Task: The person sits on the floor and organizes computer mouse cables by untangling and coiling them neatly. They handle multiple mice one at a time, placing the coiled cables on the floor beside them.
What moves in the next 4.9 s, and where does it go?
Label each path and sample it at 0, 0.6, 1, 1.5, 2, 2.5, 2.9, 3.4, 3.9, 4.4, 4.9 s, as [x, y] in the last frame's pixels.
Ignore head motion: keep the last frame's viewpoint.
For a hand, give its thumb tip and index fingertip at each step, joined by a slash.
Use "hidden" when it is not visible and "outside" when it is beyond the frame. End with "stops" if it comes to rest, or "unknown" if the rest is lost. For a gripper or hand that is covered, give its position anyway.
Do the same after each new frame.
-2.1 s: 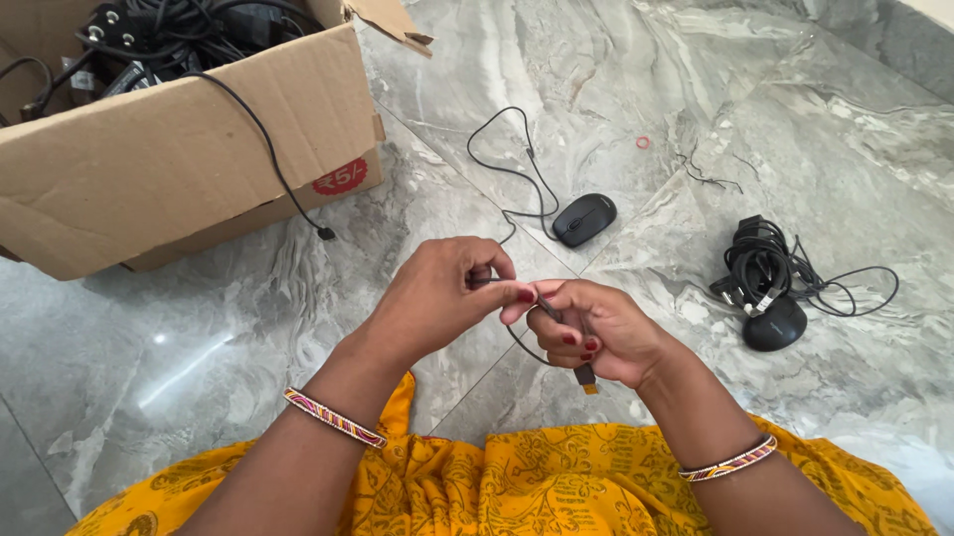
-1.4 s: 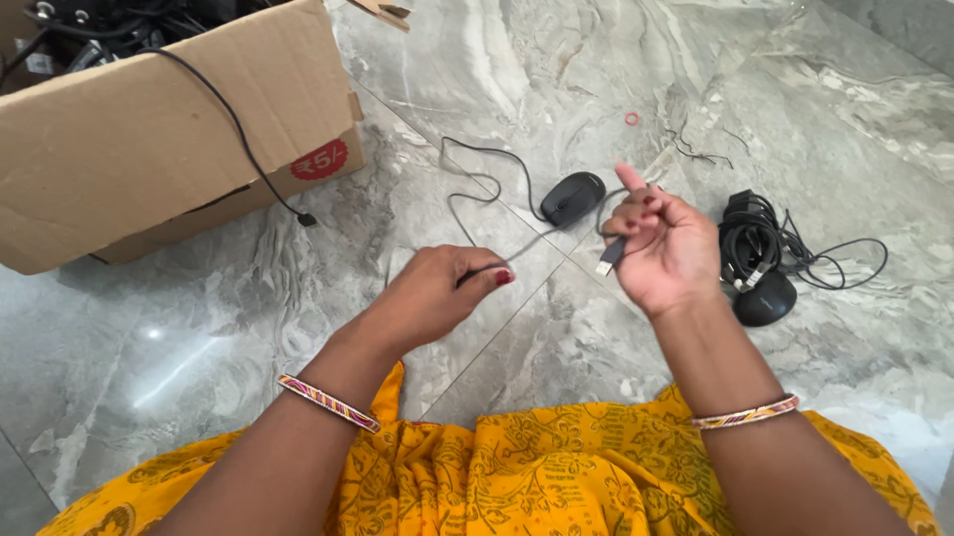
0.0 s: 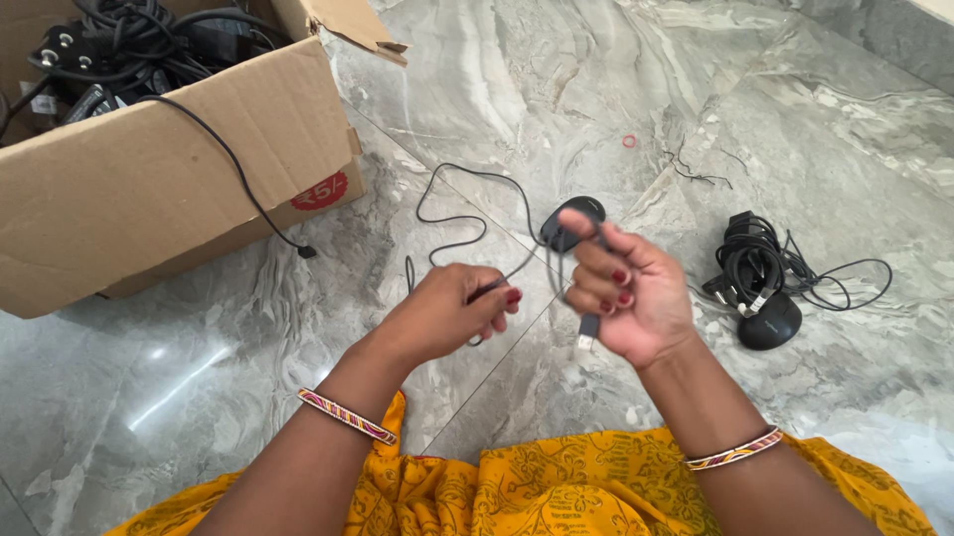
left hand: [516, 293]/[510, 316] [484, 327]/[512, 343] [534, 329]/[553, 322] [492, 268]/[487, 267] [505, 281]/[510, 298] [528, 343]/[521, 344] [506, 286]/[510, 285] [493, 275]/[479, 298] [537, 334]/[526, 340] [509, 291]/[508, 297] [500, 266]/[496, 299]
right hand: [609, 230]/[571, 223] [628, 233]/[615, 226] [613, 249]/[618, 229] [545, 284]/[501, 291] [602, 235]/[560, 224] [623, 252]/[618, 252] [534, 296]/[506, 302] [553, 270]/[511, 276] [603, 243]/[583, 235] [529, 304]/[506, 311] [553, 272]/[510, 286]

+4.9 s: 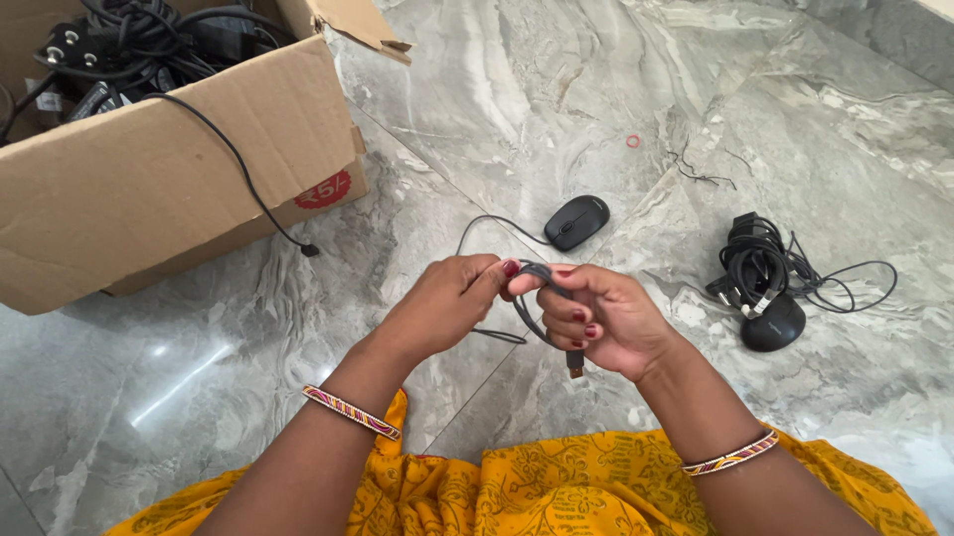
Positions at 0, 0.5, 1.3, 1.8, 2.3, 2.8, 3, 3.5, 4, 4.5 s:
black wired computer mouse: [575, 222] [576, 225] [577, 224] [576, 224] [565, 252] [554, 255] [543, 257] [522, 281] [510, 334] [472, 350]
left hand: [509, 267]/[505, 299] [540, 312]/[525, 342] [507, 278]/[488, 283] [507, 264]/[501, 295] [531, 343]/[514, 347] [509, 290]/[501, 287] [513, 295]/[490, 283] [505, 276]/[503, 297] [520, 318]/[532, 314] [512, 308]/[512, 311]
right hand: [562, 273]/[519, 287] [631, 235]/[600, 217] [551, 292]/[506, 298] [588, 260]/[541, 264] [622, 239]/[602, 231] [529, 286]/[518, 310] [521, 298]/[519, 321] [610, 237]/[586, 250] [639, 222]/[615, 214] [532, 308]/[511, 283]

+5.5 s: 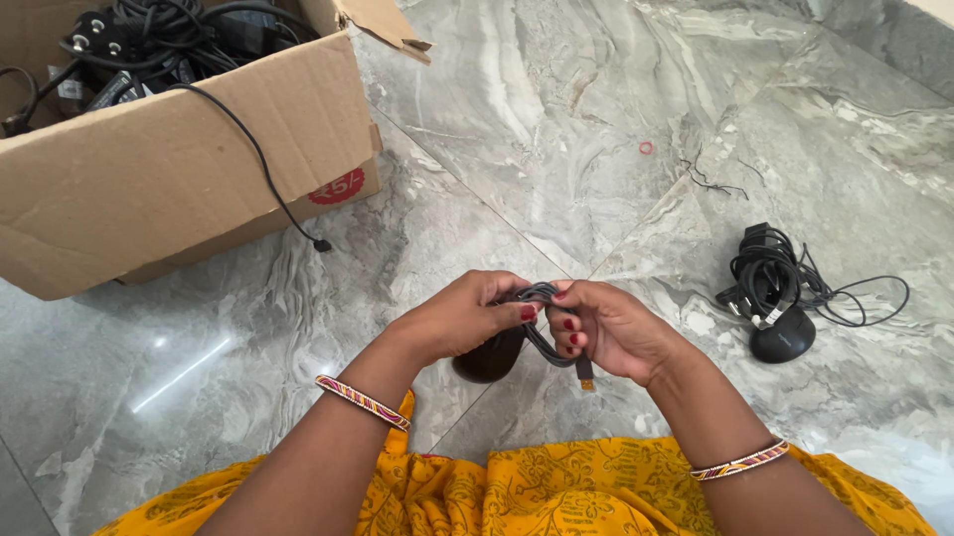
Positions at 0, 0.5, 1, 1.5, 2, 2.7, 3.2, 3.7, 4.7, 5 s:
black wired computer mouse: [489, 351] [454, 360] [456, 369] [470, 371] [483, 361] [485, 361] [462, 352] [473, 355] [480, 358] [493, 352]
left hand: [533, 310]/[542, 304] [496, 311]/[491, 313] [486, 310]/[488, 309] [504, 309]/[501, 314] [512, 298]/[517, 301] [526, 300]/[531, 309] [491, 277]/[490, 279] [496, 288]/[499, 287] [523, 303]/[517, 305] [520, 287]/[515, 295]
right hand: [559, 293]/[552, 302] [560, 323]/[536, 308] [544, 307]/[533, 294] [529, 314]/[533, 281] [532, 312]/[518, 302] [568, 277]/[578, 265] [544, 290]/[533, 270] [527, 302]/[534, 271] [532, 302]/[530, 282] [531, 306]/[529, 282]

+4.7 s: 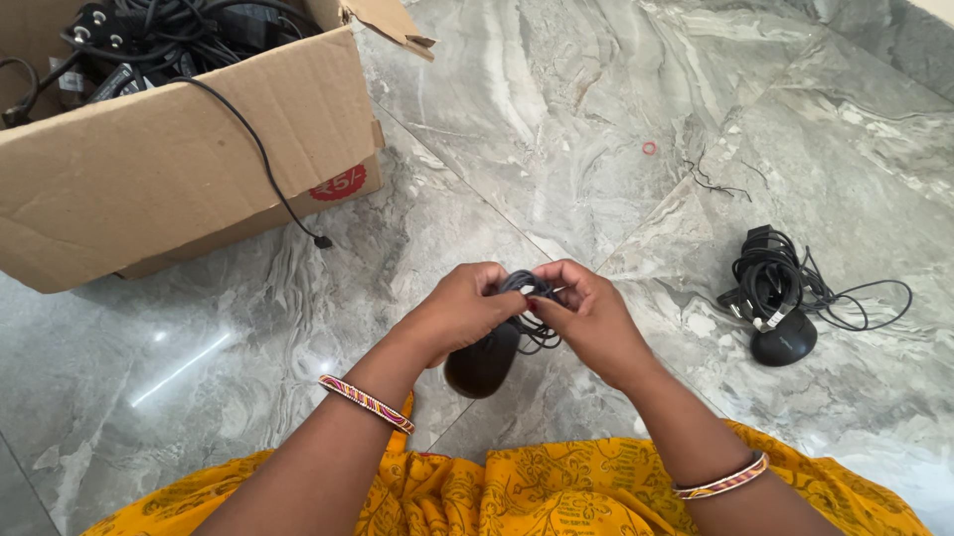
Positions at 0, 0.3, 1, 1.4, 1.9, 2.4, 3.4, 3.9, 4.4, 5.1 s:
black wired computer mouse: [481, 359] [496, 353] [511, 321] [606, 266] [681, 264] [684, 260] [690, 268] [690, 268] [690, 268] hidden
left hand: [524, 303]/[518, 305] [521, 287]/[516, 295] [489, 271]/[497, 272] [507, 254]/[503, 259] [496, 245]/[503, 258] [496, 249]/[502, 263] [464, 193]/[473, 199] [38, 69]/[26, 43] [42, 96]/[22, 66] [42, 86]/[14, 40]
right hand: [534, 302]/[532, 282] [532, 307]/[530, 282] [485, 369]/[522, 246] [568, 284]/[617, 227] [648, 270]/[723, 237] [646, 292]/[690, 237] [665, 234]/[683, 205] [469, 164]/[468, 128] [197, 103]/[224, 101] [235, 94]/[142, 2]

